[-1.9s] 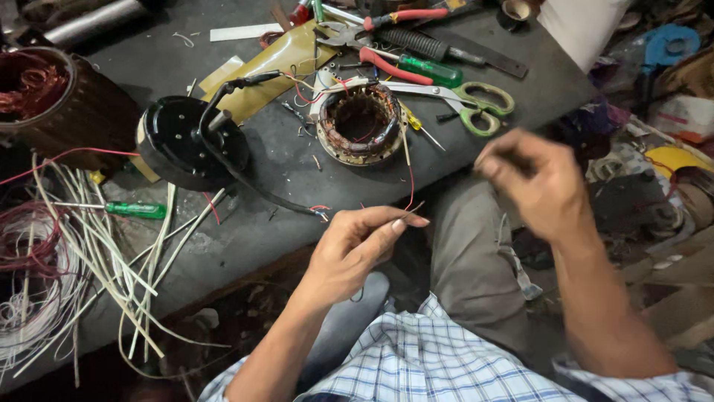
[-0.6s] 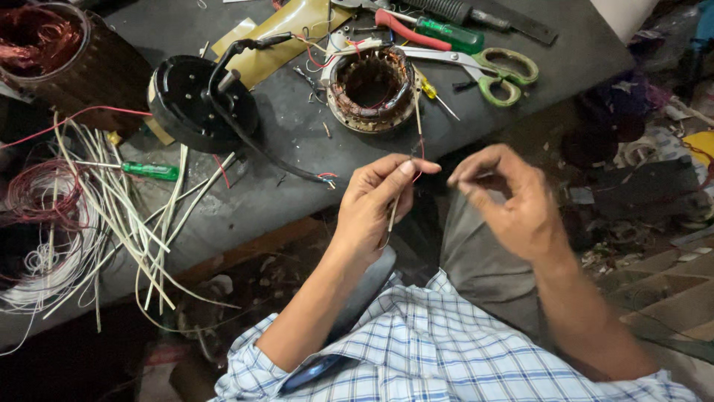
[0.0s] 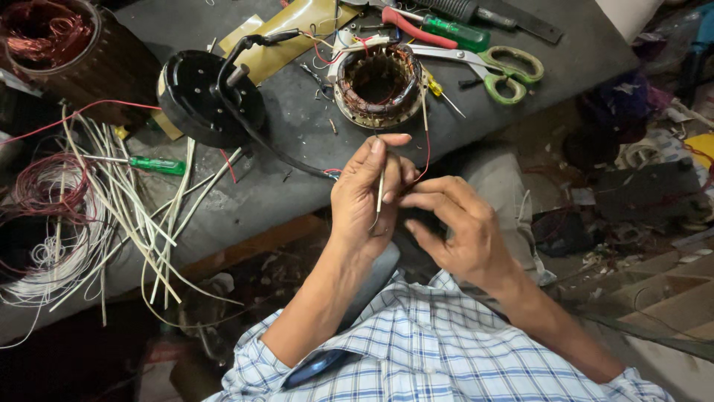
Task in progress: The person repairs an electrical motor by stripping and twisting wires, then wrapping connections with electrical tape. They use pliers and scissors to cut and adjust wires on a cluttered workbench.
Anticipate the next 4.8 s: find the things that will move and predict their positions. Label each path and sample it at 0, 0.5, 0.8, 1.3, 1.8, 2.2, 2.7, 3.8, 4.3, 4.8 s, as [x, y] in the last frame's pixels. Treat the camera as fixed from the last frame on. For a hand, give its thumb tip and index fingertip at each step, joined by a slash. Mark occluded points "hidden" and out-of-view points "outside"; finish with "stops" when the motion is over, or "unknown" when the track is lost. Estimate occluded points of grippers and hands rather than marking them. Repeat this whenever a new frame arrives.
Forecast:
thin dark wire with white sleeve: [380, 192] [379, 190] [380, 165] [392, 161] [399, 161] [417, 157] [398, 120] [434, 105] [426, 116] [428, 119]
left hand: [372, 140]/[405, 140] [365, 140]/[397, 138] [357, 148]/[390, 156] [354, 145]/[383, 145] [350, 142]/[376, 148] [359, 160]/[388, 170] [406, 95]/[422, 26] [422, 75]/[456, 10] [434, 71]/outside [426, 68]/[459, 2]
right hand: [408, 221]/[406, 202] [408, 226]/[411, 214] [456, 171]/[463, 158] [429, 191]/[435, 152] [427, 173]/[431, 162] [451, 150]/[448, 138] [431, 98]/[435, 85] [468, 72]/[461, 65] [442, 67]/[447, 42] [439, 67]/[446, 40]

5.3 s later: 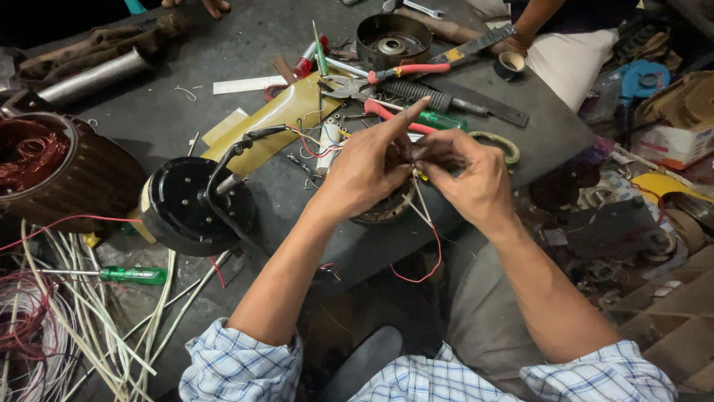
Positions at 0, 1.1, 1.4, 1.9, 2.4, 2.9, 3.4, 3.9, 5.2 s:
thin dark wire with white sleeve: [418, 212] [423, 207] [421, 206] [421, 207] [409, 210] [402, 216] [398, 220] stops
short red lead with white sleeve: [438, 248] [449, 250] [449, 248] [449, 249] [448, 253] [450, 251] stops
right hand: [424, 163]/[426, 141] [421, 164]/[427, 146] [423, 169]/[427, 159] [424, 167]/[425, 153] [425, 170]/[426, 148] [424, 171]/[420, 152] [424, 171]/[427, 158] [437, 170]/[433, 157] [432, 173]/[441, 155]

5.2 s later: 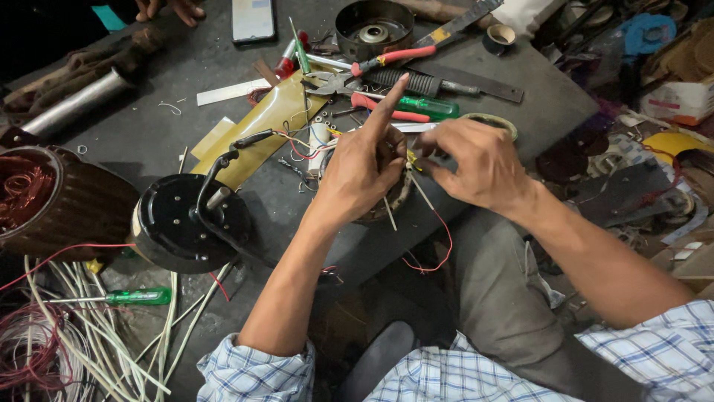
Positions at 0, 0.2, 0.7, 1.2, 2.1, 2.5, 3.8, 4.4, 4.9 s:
right hand: [421, 163]/[428, 143] [411, 167]/[426, 152] [413, 161]/[406, 160] [420, 163]/[429, 149] [418, 164]/[429, 148] [418, 164]/[418, 161] [425, 167]/[432, 153] [417, 160]/[411, 165] [416, 167]/[430, 157]

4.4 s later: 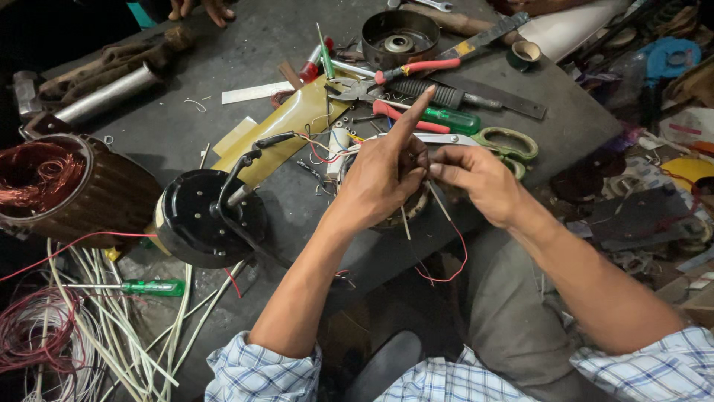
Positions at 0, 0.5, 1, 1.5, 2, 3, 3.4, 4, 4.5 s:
thin dark wire with white sleeve: [406, 222] [406, 223] [405, 223] [406, 222] [406, 222] [403, 223] [407, 222] [438, 216] [428, 236]
short red lead with white sleeve: [464, 246] [464, 246] [464, 246] [465, 245] [465, 247] [425, 247] [426, 246] [428, 248] [423, 252]
left hand: [414, 177]/[428, 87] [414, 174]/[426, 87] [413, 176]/[428, 86] [415, 172]/[427, 84] [415, 175]/[427, 86] [415, 174]/[426, 87] [413, 176]/[425, 86] [399, 239]/[425, 167] [438, 289]/[466, 254]
right hand: [433, 168]/[426, 173] [433, 175]/[448, 166] [433, 172]/[434, 169] [441, 180]/[449, 170] [435, 175]/[441, 170] [439, 172]/[441, 165] [433, 174]/[440, 166] [433, 179]/[442, 170] [442, 213]/[446, 197]

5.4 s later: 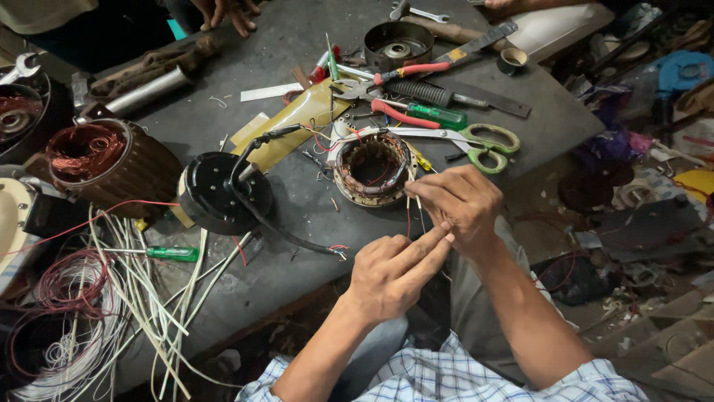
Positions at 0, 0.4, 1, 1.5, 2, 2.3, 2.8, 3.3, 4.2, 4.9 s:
thin dark wire with white sleeve: [421, 205] [413, 194] [410, 188] [395, 179] [393, 182] [392, 188] [396, 186] [397, 189] [394, 185] [389, 186]
short red lead with white sleeve: [408, 222] [408, 222] [408, 222] [408, 222] [380, 221] [381, 224] [381, 219] [379, 211] [363, 197] [345, 207]
left hand: [427, 265]/[446, 236] [426, 267]/[445, 234] [420, 269]/[439, 235] [408, 277]/[411, 235] [401, 275]/[399, 237] [400, 270]/[397, 236] [400, 263]/[393, 226] [386, 224]/[356, 169] [369, 208]/[347, 155] [332, 226]/[335, 183]
right hand: [412, 194]/[411, 183] [406, 180]/[405, 172] [407, 177]/[405, 169] [416, 184]/[423, 163] [406, 192]/[401, 161] [408, 188]/[400, 169] [410, 182]/[413, 171] [410, 180]/[413, 169] [415, 176]/[404, 169] [412, 175]/[403, 167]

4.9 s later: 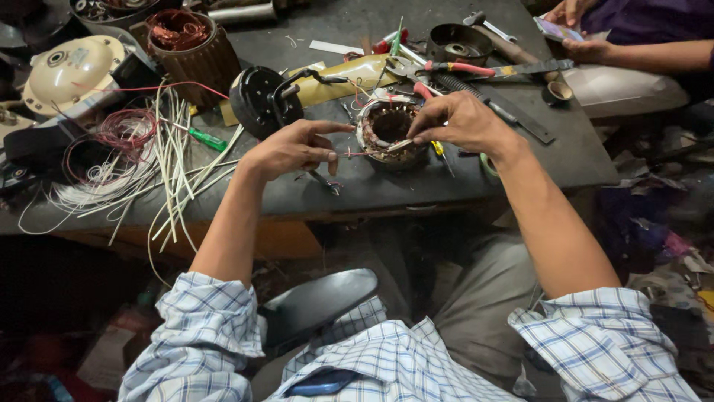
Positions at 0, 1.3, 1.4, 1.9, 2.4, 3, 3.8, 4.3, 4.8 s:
short red lead with white sleeve: [357, 154] [334, 170] [335, 167] [335, 160] [336, 159] stops
long red wire: [178, 83] [178, 83] [178, 83] [178, 83] [178, 83] [219, 127] [431, 215] stops
left hand: [337, 156]/[355, 127] [404, 150]/[412, 114] [403, 152]/[414, 115] [404, 157]/[417, 120] [418, 161]/[418, 111] [404, 154]/[394, 112] [402, 151]/[394, 106] [405, 147]/[398, 99] [405, 151]/[402, 98]
right hand: [419, 143]/[415, 133] [424, 152]/[420, 135] [426, 153]/[424, 135] [425, 127]/[413, 105] [259, 177]/[259, 169] [249, 174]/[244, 171] [423, 143]/[422, 131] [421, 144]/[416, 132] [422, 147]/[417, 135]

